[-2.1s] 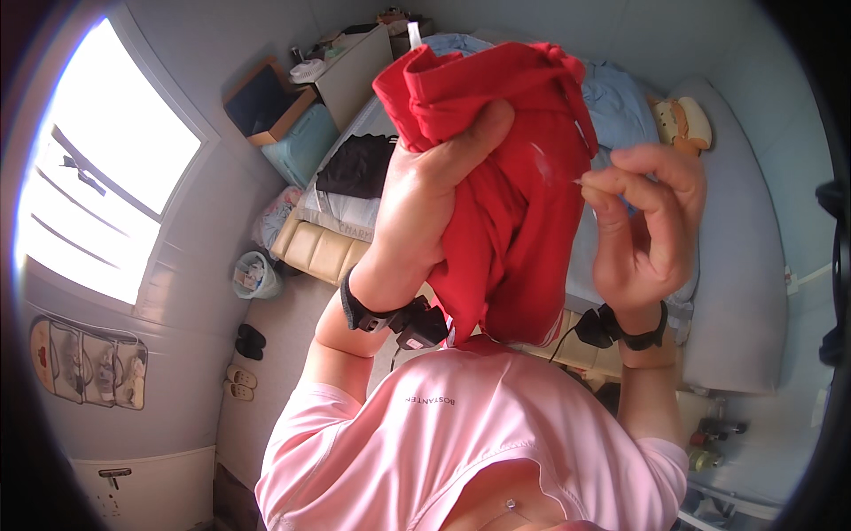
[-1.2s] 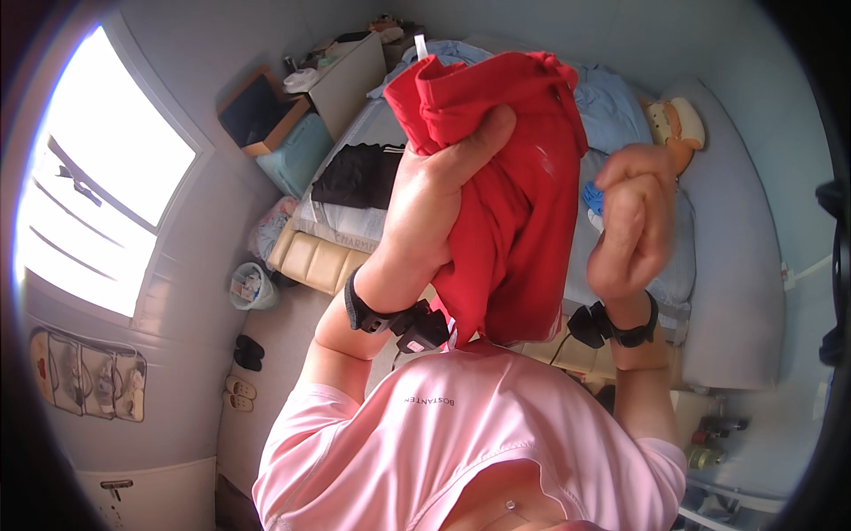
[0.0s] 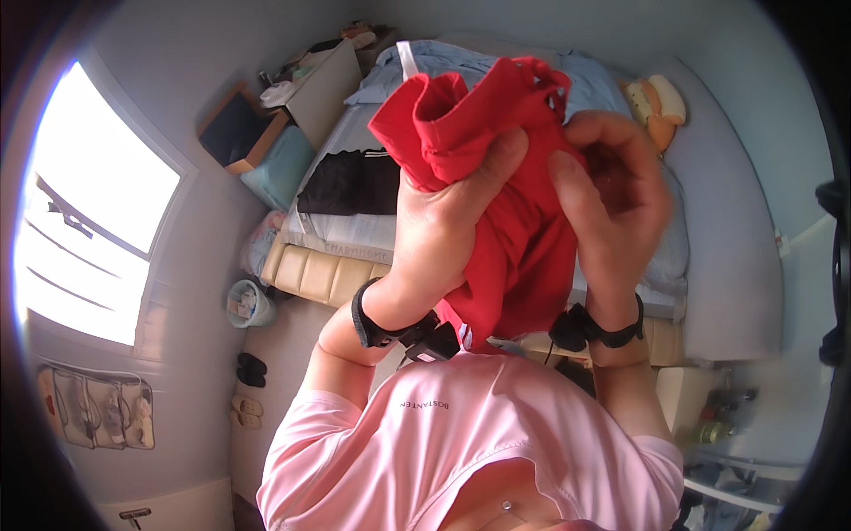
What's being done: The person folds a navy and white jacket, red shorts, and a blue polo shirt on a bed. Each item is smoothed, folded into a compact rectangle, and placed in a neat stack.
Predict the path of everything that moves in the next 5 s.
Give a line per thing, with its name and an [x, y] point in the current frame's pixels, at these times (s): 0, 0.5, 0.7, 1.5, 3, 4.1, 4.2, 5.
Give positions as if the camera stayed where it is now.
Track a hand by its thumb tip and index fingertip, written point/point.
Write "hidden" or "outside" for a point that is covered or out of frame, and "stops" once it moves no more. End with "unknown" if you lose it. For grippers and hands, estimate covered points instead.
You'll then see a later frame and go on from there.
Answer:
red pants with white side stripes: [509, 202] [550, 234] [579, 287] [635, 479] [602, 492] [623, 497] [625, 496] [632, 502]
left hand: [509, 138]/[498, 90] [552, 135]/[573, 127] [604, 190]/[626, 184] [678, 418]/[714, 424] [653, 468]/[714, 432] [711, 444]/[731, 457] [716, 440]/[737, 450] [744, 449]/[765, 440]
right hand: [563, 171]/[569, 131] [599, 302]/[600, 255] [607, 301]/[640, 254] [611, 494]/[652, 493] [681, 493]/[731, 449] [549, 525]/[542, 510] outside/[546, 515] [659, 518]/[698, 480]

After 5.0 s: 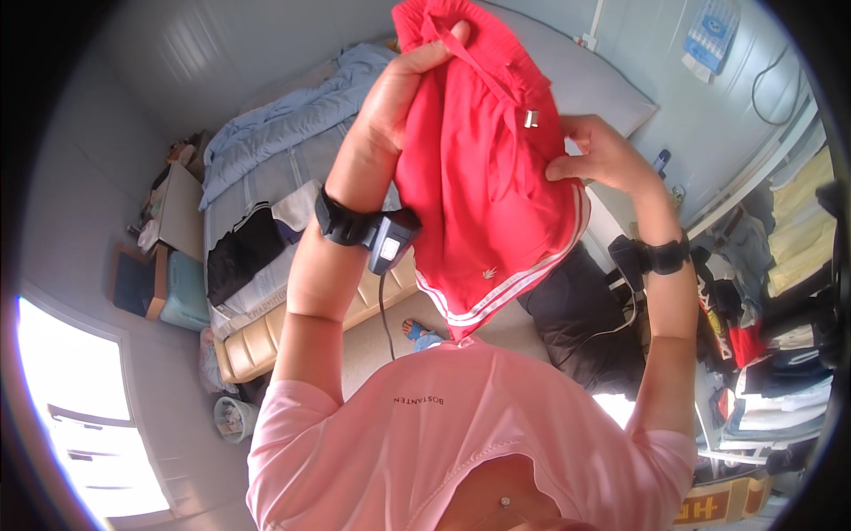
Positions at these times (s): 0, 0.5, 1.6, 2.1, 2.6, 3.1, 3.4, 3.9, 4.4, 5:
red pants with white side stripes: [481, 173] [457, 149] [427, 161] [384, 170] [392, 137] [400, 109] [387, 108] [359, 114] [315, 107] [315, 101]
left hand: [440, 42]/[471, 31] [370, 64]/[377, 65] [300, 104]/[295, 74] [282, 133]/[283, 112] [282, 120]/[292, 102] [294, 118]/[304, 106] [290, 124]/[291, 112] [262, 99]/[263, 97] [283, 57]/[265, 62] [286, 55]/[278, 41]
right hand: [538, 166]/[528, 120] [598, 82]/[599, 71] [541, 56]/[540, 50] [480, 100]/[474, 100] [457, 69]/[469, 70] [461, 37]/[478, 35] [449, 29]/[464, 27] [426, 25]/[429, 27] [311, 39]/[307, 39] [296, 44]/[289, 25]

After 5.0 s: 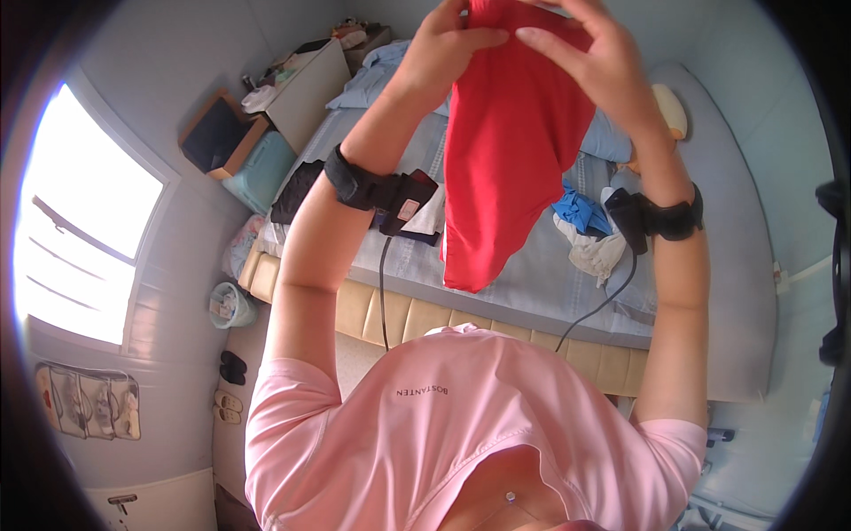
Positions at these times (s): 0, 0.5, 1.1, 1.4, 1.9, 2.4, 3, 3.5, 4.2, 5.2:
red pants with white side stripes: [505, 133] [518, 141] [514, 109] [530, 61] [532, 155] [504, 259] [503, 251] [503, 248] [506, 238] [501, 298]
left hand: [503, 31]/[501, 1] [504, 38]/[504, 30] [477, 28]/[466, 12] outside [472, 187]/[482, 168] [456, 356]/[466, 349] [494, 278]/[499, 271] [525, 266]/[515, 261] [523, 269]/[524, 263] [460, 357]/[449, 354]
right hand: [534, 29]/outside [589, 85]/[580, 47] [555, 44]/[561, 31] [571, 3]/outside [578, 206]/[580, 184] [515, 356]/[511, 348] [529, 239]/[527, 239] [522, 195]/[528, 194] [526, 192]/[533, 181] [514, 363]/[519, 367]

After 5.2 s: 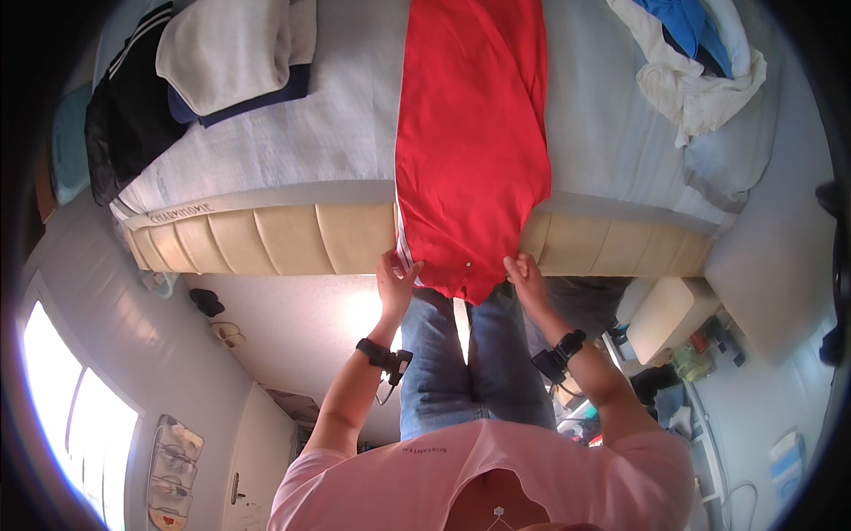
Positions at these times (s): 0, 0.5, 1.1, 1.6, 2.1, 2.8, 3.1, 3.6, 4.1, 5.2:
red pants with white side stripes: [472, 133] [468, 161] [469, 162] [471, 150] [465, 161] [458, 114] [472, 122] [474, 126] [476, 136] [470, 100]
left hand: [418, 261]/[400, 252] [414, 287]/[420, 283] [424, 310]/[436, 294] [425, 305]/[433, 301] [424, 323]/[444, 305] [397, 178]/[376, 166] [404, 190]/[393, 188] [415, 214]/[407, 206] [419, 232]/[420, 217] [367, 134]/[399, 132]
right hand: [504, 259]/[511, 253] [501, 281]/[497, 275] [519, 284]/[512, 271] [425, 241]/[405, 222] [515, 240]/[496, 228] [506, 175]/[514, 163] [523, 192]/[527, 183] [529, 208]/[529, 210] [534, 217]/[533, 223] [579, 145]/[574, 148]

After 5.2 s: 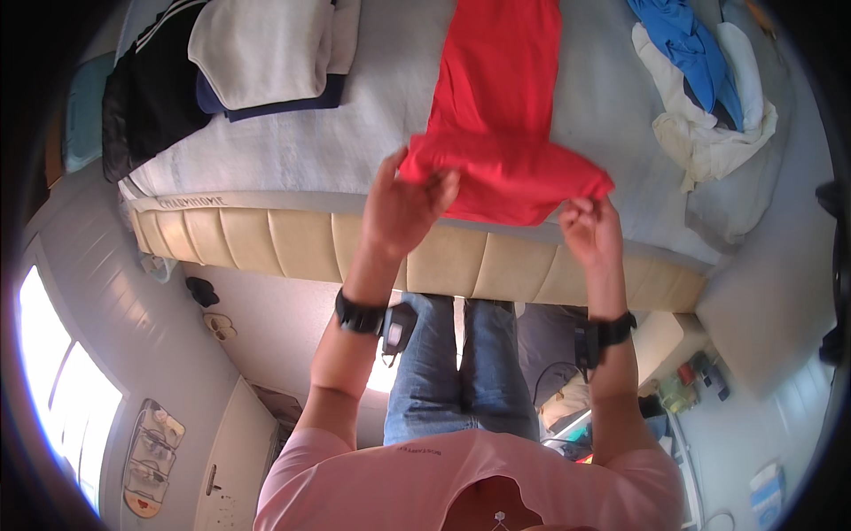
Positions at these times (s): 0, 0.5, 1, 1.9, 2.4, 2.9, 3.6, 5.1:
red pants with white side stripes: [497, 133] [495, 122] [496, 132] [483, 203] [485, 112] [479, 114] [483, 73] [492, 17]
blue collared shirt: [689, 53] [689, 53] [689, 53] [689, 53] [689, 53] [689, 53] [689, 53] [570, 178]
left hand: [397, 154]/[429, 156] [430, 132]/[408, 123] [425, 179]/[420, 173] [422, 245]/[434, 242] [413, 104]/[434, 102] [457, 115]/[438, 71] [425, 85]/[413, 62] [570, 173]/[561, 150]
right hand: [591, 185]/[586, 187] [552, 134]/[570, 125] [555, 190]/[560, 178] [546, 237]/[544, 224] [566, 129]/[570, 108] [492, 126]/[504, 87] [536, 90]/[541, 75] [594, 251]/[597, 230]

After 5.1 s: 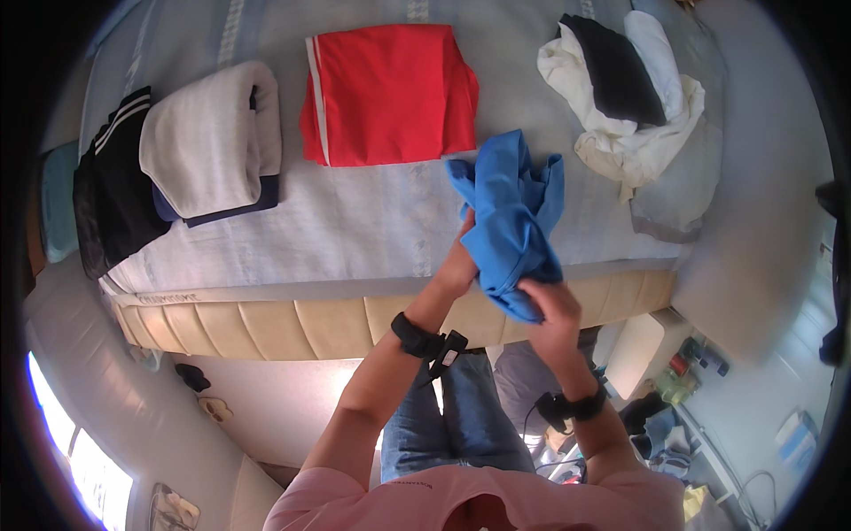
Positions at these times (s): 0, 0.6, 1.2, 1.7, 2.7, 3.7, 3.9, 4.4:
blue collared shirt: [509, 219] [516, 365] hidden hidden hidden hidden hidden hidden
left hand: [496, 224]/[489, 200] [404, 292]/[395, 299] unknown
right hand: [531, 293]/[527, 275] [638, 385]/[647, 386] unknown

